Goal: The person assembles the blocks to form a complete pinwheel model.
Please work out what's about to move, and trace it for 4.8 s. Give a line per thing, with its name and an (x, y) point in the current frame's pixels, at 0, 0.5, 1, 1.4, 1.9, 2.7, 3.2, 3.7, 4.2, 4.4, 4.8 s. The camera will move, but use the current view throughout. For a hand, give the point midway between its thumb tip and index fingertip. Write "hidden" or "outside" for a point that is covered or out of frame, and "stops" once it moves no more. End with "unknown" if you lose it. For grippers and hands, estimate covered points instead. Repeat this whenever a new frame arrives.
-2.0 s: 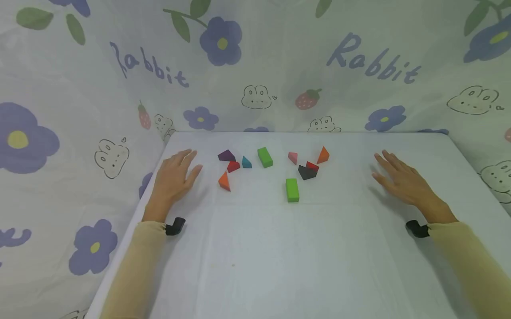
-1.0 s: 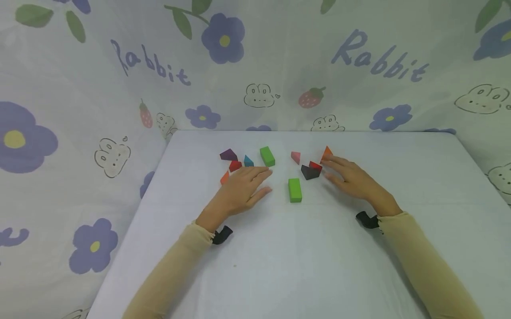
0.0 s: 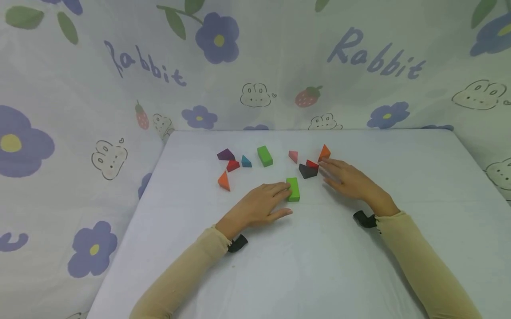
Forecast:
green rectangular block: (293, 189) (294, 189) (292, 190) (279, 196) (273, 200) stops
left hand: (287, 203) (289, 204) (288, 205) (275, 210) (267, 216) (266, 201) (263, 171) stops

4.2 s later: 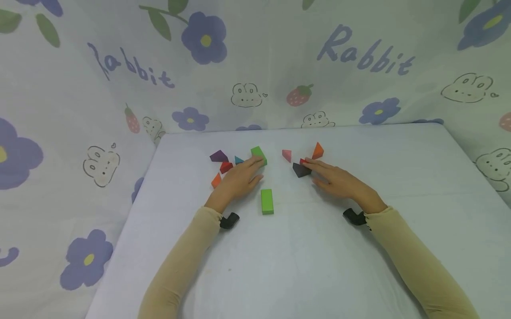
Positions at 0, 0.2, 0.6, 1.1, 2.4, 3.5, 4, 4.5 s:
green rectangular block: (259, 156) (260, 157) (261, 160) (262, 171) (266, 180) stops
left hand: (259, 169) (259, 170) (258, 172) (255, 182) (262, 198) (262, 203) (263, 201) (261, 204)

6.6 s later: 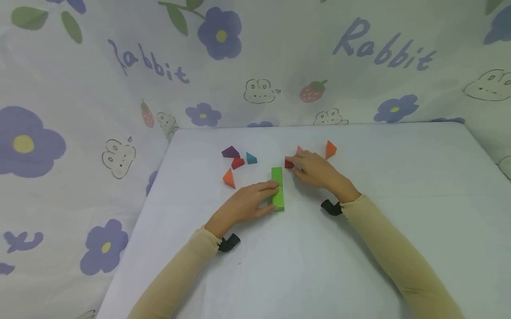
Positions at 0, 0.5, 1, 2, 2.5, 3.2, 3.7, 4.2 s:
small red triangular block: (289, 163) (277, 162) stops
black quadrilateral block: (312, 168) (312, 168) (312, 168) (312, 168) (312, 168) (304, 168) (303, 169) (291, 166)
right hand: (286, 165) (277, 167) (277, 168) (276, 170) (307, 161) (309, 175) (307, 176) (294, 173)

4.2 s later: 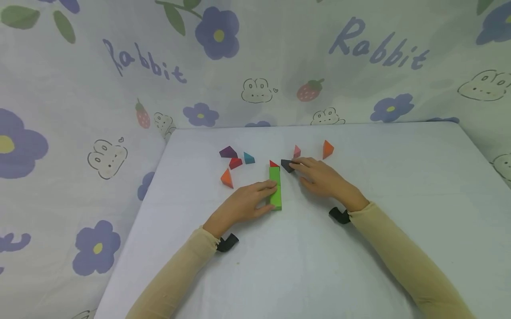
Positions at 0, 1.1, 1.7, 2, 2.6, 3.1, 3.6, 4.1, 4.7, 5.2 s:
right hand: (291, 172) (282, 168) (280, 169) (280, 170) (281, 170) (280, 171) (294, 159) stops

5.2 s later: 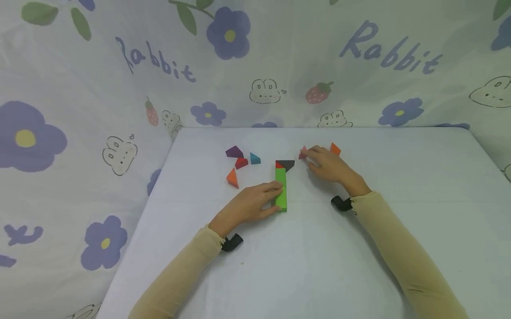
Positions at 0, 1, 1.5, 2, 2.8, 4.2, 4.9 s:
small pink block: (303, 153) (289, 155) (284, 156) stops
right hand: (301, 158) (289, 160) (285, 160) (282, 162) (282, 163) (289, 162) (339, 155)

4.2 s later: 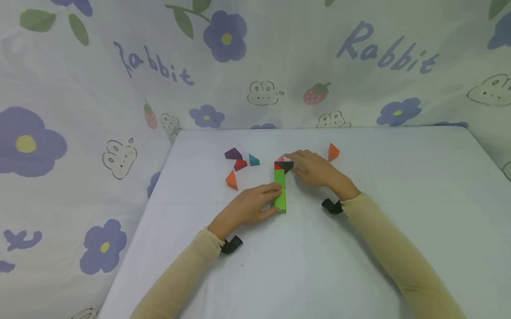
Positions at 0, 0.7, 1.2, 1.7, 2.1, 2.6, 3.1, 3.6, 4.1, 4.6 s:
orange triangular block: (333, 152) (333, 152) (322, 151) (310, 146) (301, 146) (287, 145) (279, 149) stops
right hand: (287, 163) (337, 155) (327, 155) (314, 150) (303, 149) (289, 149) (279, 153) (278, 157) stops

